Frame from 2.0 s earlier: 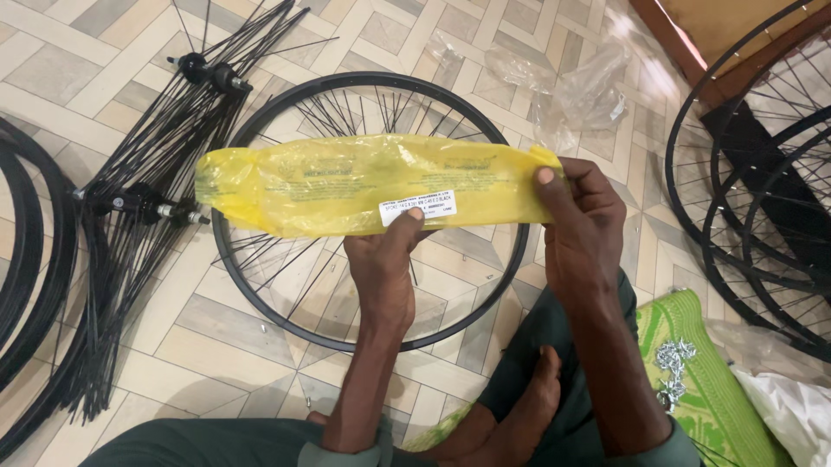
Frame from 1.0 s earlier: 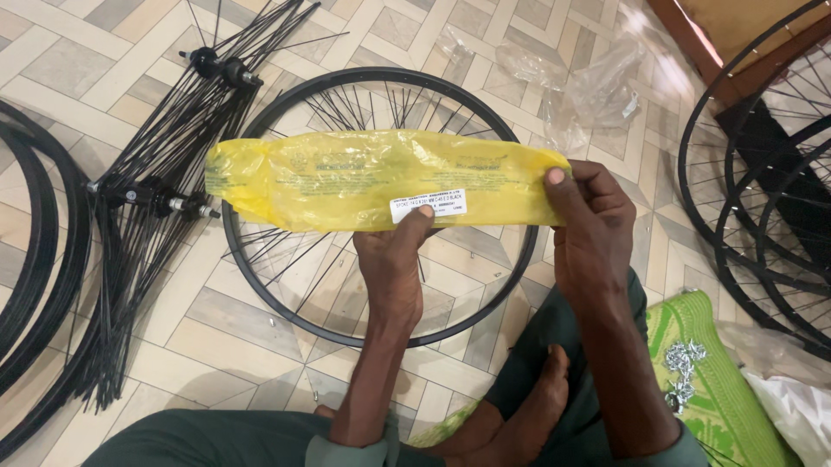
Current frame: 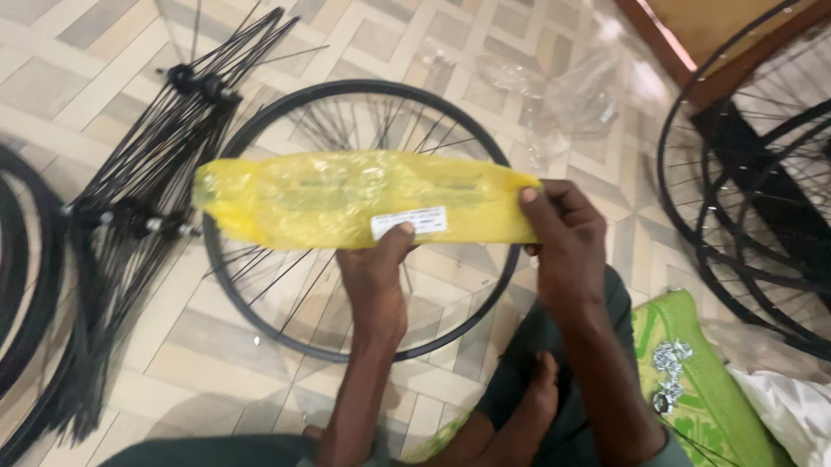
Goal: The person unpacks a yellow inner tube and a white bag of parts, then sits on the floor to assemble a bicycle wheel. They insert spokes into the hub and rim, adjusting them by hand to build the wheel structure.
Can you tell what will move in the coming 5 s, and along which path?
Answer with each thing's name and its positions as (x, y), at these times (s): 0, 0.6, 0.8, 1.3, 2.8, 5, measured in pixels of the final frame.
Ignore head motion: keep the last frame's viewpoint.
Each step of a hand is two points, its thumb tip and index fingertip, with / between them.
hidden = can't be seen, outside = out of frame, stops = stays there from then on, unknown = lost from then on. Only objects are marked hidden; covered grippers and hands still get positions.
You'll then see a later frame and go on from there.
yellow plastic packet: (367, 198) (366, 196) (381, 198) (388, 203) (450, 86) (450, 86)
white woven sack: (787, 413) (787, 413) (787, 413) (787, 413) (787, 413) outside
left hand: (405, 229)/(393, 202) (395, 191)/(392, 177) (386, 180)/(391, 170) (367, 180)/(370, 170) (350, 226)/(361, 223) (440, 207)/(445, 208)
right hand: (532, 194)/(525, 197) (523, 178)/(516, 184) (524, 186)/(516, 193) (532, 191)/(524, 194) (527, 257)/(524, 245) (827, 297)/outside

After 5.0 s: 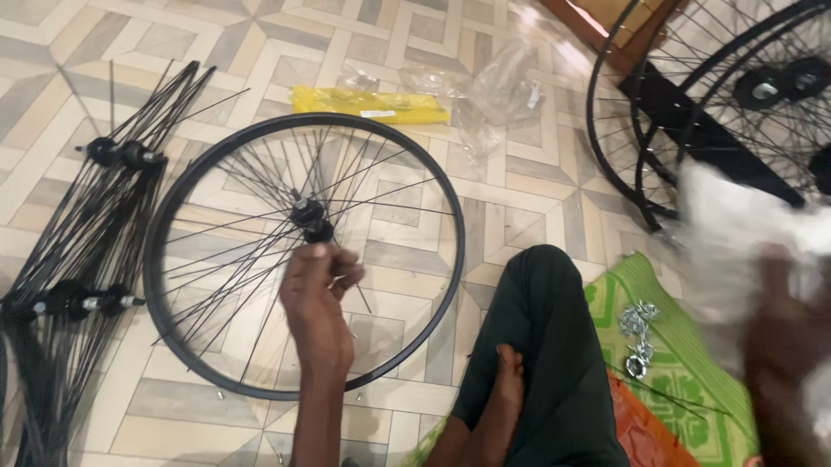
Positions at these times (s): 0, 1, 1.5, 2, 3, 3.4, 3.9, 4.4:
white woven sack: (753, 246) (370, 267) (328, 288) (349, 314) (344, 311) (310, 299) (300, 292) (296, 293)
clear plastic bag with green print: hidden hidden hidden hidden hidden (363, 330) (442, 265) (466, 281)
clear plastic bag with green print: hidden hidden hidden hidden (419, 390) (432, 369) (432, 356) (409, 357)
left hand: (317, 249)/(328, 248) (291, 280)/(319, 250) (235, 292)/(260, 253) (247, 278)/(277, 249) (242, 272)/(270, 242) (204, 280)/(236, 246) (194, 281)/(226, 243) (184, 283)/(215, 246)
right hand: (711, 258)/(740, 266) (376, 317)/(396, 230) (400, 336)/(380, 320) (331, 350)/(338, 271) (348, 333)/(349, 281) (369, 304)/(348, 269) (485, 229)/(466, 192) (499, 241)/(481, 199)

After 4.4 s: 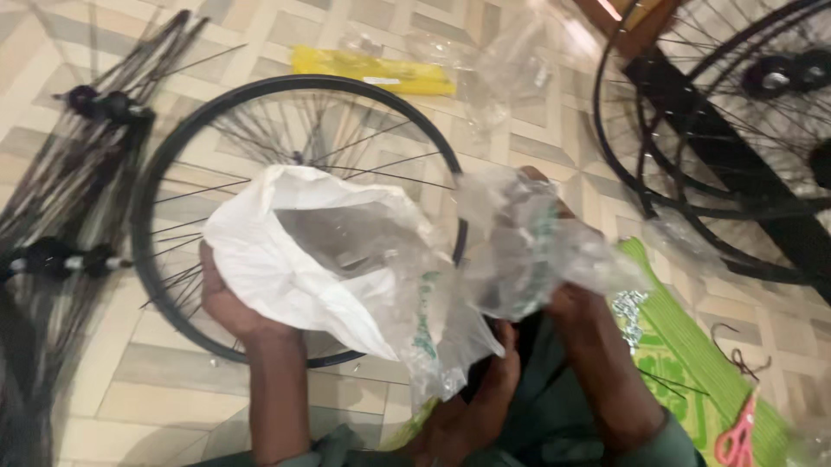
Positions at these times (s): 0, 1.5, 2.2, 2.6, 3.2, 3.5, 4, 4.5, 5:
white woven sack: (325, 257) (333, 260) (339, 251) (353, 266) (540, 97) (563, 26) (519, 81) stops
clear plastic bag with green print: (535, 244) (515, 196) (431, 57) stops
clear plastic bag with green print: (439, 327) (431, 315) (438, 308) (460, 310) (422, 170) (404, 107) (378, 9) stops
partly laced black bicycle wheel: (299, 221) (299, 221) (299, 221) (299, 221) (299, 221) (299, 221) (299, 221) (299, 221) (387, 190)
left hand: (209, 239)/(241, 202) (216, 238)/(247, 204) (222, 229)/(252, 194) (251, 234)/(288, 200) (382, 213)/(393, 213) (365, 210)/(367, 215) (323, 200)/(313, 193) (302, 220)/(302, 216) (368, 218)/(354, 202)
right hand: (552, 209)/(531, 165) (542, 202)/(538, 159) (511, 197)/(495, 169) (461, 301)/(451, 248) (616, 108)/(612, 98) (622, 33)/(632, 26) (432, 100)/(430, 87) (473, 176)/(481, 164) (511, 206)/(497, 196)

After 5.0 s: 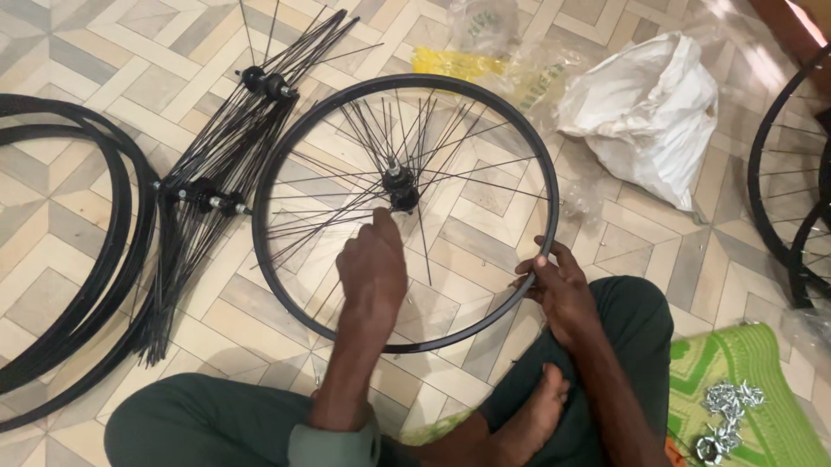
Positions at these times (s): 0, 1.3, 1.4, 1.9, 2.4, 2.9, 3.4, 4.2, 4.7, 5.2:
partly laced black bicycle wheel: (405, 211) (426, 220) (426, 218) (427, 217) (433, 226) (444, 220) (435, 220) (425, 230) (417, 223) (426, 222)
left hand: (382, 234)/(375, 216) (396, 195)/(392, 177) (398, 197)/(388, 173) (431, 238)/(401, 206) (435, 224)/(440, 215) (427, 202)/(429, 203) (439, 233)/(433, 214) (421, 284)/(438, 275) (441, 273)/(450, 264) (471, 238)/(487, 243)
right hand: (539, 258)/(534, 242) (558, 277)/(561, 254) (556, 275)/(561, 253) (570, 262)/(555, 240) (577, 240)/(569, 233) (569, 251)/(577, 226) (570, 234)/(566, 228) (569, 242)/(556, 243) (579, 244)/(549, 245) (583, 242)/(554, 244)

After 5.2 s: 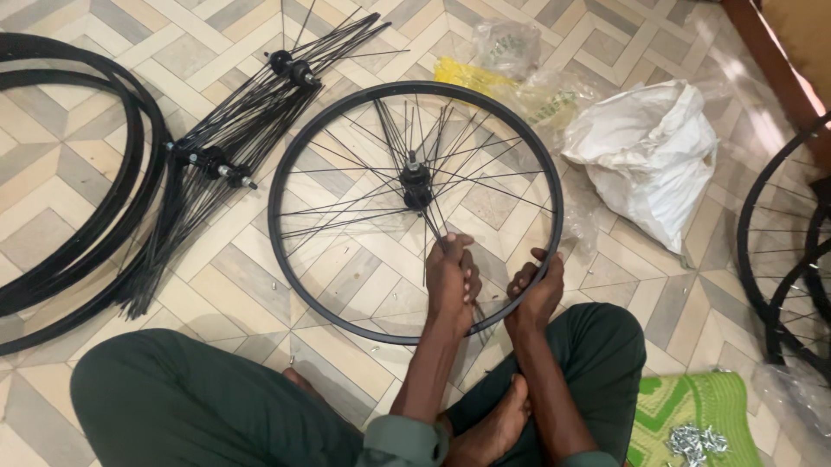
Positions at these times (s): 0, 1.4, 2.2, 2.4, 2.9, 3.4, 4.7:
left hand: (455, 234)/(470, 241) (443, 251)/(456, 267) (441, 251)/(456, 269) (440, 250)/(455, 267) (439, 252)/(452, 269) (433, 253)/(443, 270) (519, 240)/(521, 251)
right hand: (559, 255)/(532, 254) (564, 256)/(537, 255) (562, 256)/(536, 256) (561, 256)/(535, 256) (562, 261)/(557, 251) (565, 258)/(569, 247) (550, 269)/(544, 271)

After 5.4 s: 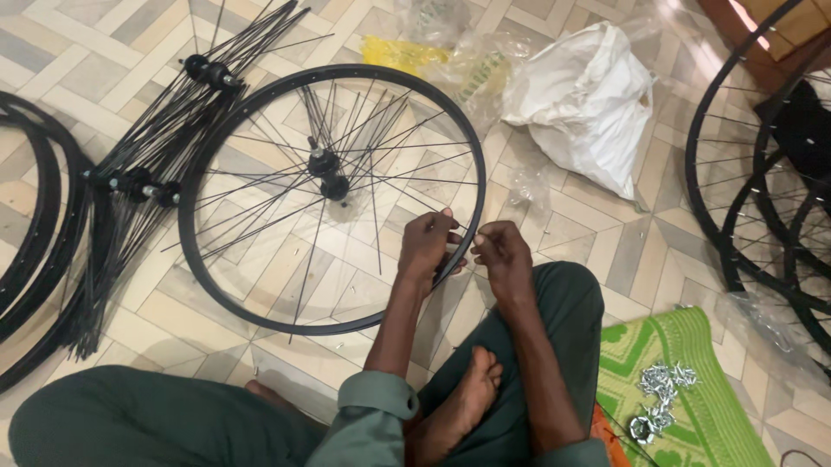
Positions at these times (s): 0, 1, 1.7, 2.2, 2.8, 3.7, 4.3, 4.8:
partly laced black bicycle wheel: (332, 198) (327, 202) (330, 214) (330, 212) (324, 210) stops
left hand: (449, 208)/(457, 227) (449, 225)/(451, 237) (449, 253)/(450, 263) (442, 241)/(447, 261) (436, 241)/(442, 262) stops
right hand: (482, 235)/(482, 235) (504, 228)/(500, 226) (490, 224)/(490, 228) (492, 223)/(490, 223) (489, 218)/(486, 220) (490, 218)/(486, 222) (490, 222)/(486, 220) (503, 217)/(498, 216)

